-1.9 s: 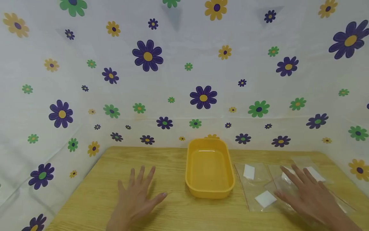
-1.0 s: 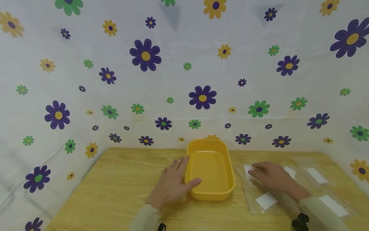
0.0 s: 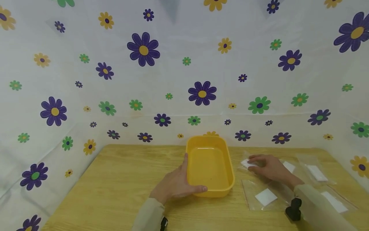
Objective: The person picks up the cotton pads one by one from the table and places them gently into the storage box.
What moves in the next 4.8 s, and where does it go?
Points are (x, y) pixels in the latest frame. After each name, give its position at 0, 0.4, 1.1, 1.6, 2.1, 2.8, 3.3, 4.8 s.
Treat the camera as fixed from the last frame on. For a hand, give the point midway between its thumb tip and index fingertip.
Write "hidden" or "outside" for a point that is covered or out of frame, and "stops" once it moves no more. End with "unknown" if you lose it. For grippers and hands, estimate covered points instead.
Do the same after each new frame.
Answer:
white cotton pad in small clear zip bag: (247, 164) (246, 164) (236, 154) (218, 160) (209, 164) (211, 176) stops
right hand: (246, 164) (247, 164) (239, 155) (221, 162) (213, 167) (212, 165) (218, 160) (273, 156)

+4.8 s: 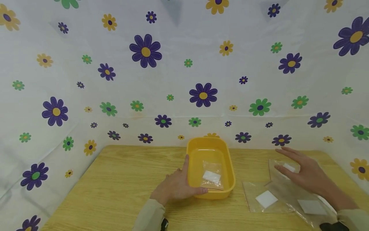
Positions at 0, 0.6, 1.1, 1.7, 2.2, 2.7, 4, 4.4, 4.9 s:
white cotton pad in small clear zip bag: (315, 174) (315, 174) (315, 174) (315, 174) (313, 175) (314, 175) (265, 163) (252, 161) (235, 159)
right hand: (273, 157) (293, 160) (304, 164) (306, 169) (305, 170) (308, 170) (265, 165) (251, 165) (234, 162)

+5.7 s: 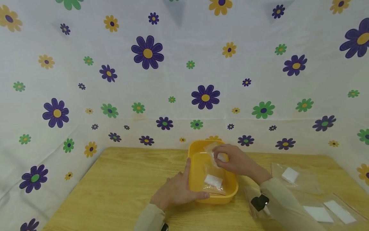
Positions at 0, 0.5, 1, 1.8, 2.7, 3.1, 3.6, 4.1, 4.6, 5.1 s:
white cotton pad in small clear zip bag: (216, 157) (209, 170) stops
white cotton pad in clear zip bag: (290, 175) (290, 175) (290, 175) (290, 175) (290, 175) (290, 175) (288, 175) (288, 174) (289, 173) (284, 169)
right hand: (215, 159) (213, 159) (221, 156) (256, 156) (291, 167) (289, 172) (288, 174) (290, 175) (290, 172) (285, 168)

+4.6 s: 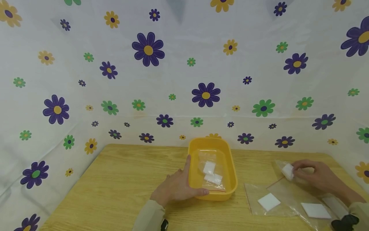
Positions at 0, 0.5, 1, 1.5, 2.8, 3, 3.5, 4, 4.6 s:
white cotton pad in clear zip bag: (288, 171) (283, 167) (274, 163) (260, 163) (219, 164) (213, 166) (207, 170) (206, 175) (206, 175)
right hand: (289, 171) (285, 167) (275, 163) (264, 163) (223, 164) (219, 166) (212, 170) (215, 167) (233, 165)

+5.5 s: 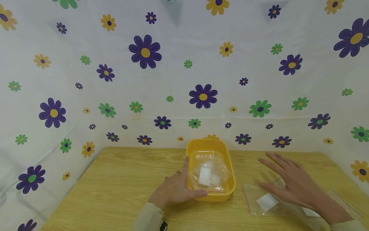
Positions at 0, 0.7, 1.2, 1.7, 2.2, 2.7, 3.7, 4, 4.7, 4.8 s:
white cotton pad in clear zip bag: (310, 212) (310, 212) (310, 212) (308, 207) (306, 202) (303, 200) (283, 176) (268, 167) (242, 163) (238, 162)
right hand: (257, 170) (274, 181) (289, 194) (290, 199) (293, 198) (292, 192) (276, 163) (261, 159) (237, 153) (234, 153)

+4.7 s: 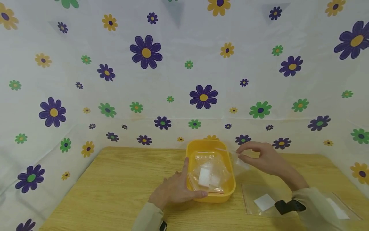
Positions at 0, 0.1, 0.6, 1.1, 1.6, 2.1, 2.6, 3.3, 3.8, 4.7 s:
white cotton pad in clear zip bag: (242, 164) (239, 163) (226, 163) (216, 168) (211, 179) (214, 182) stops
right hand: (237, 154) (234, 154) (220, 154) (210, 161) (205, 170) (208, 169) (224, 162) (247, 168) (268, 174) (303, 184)

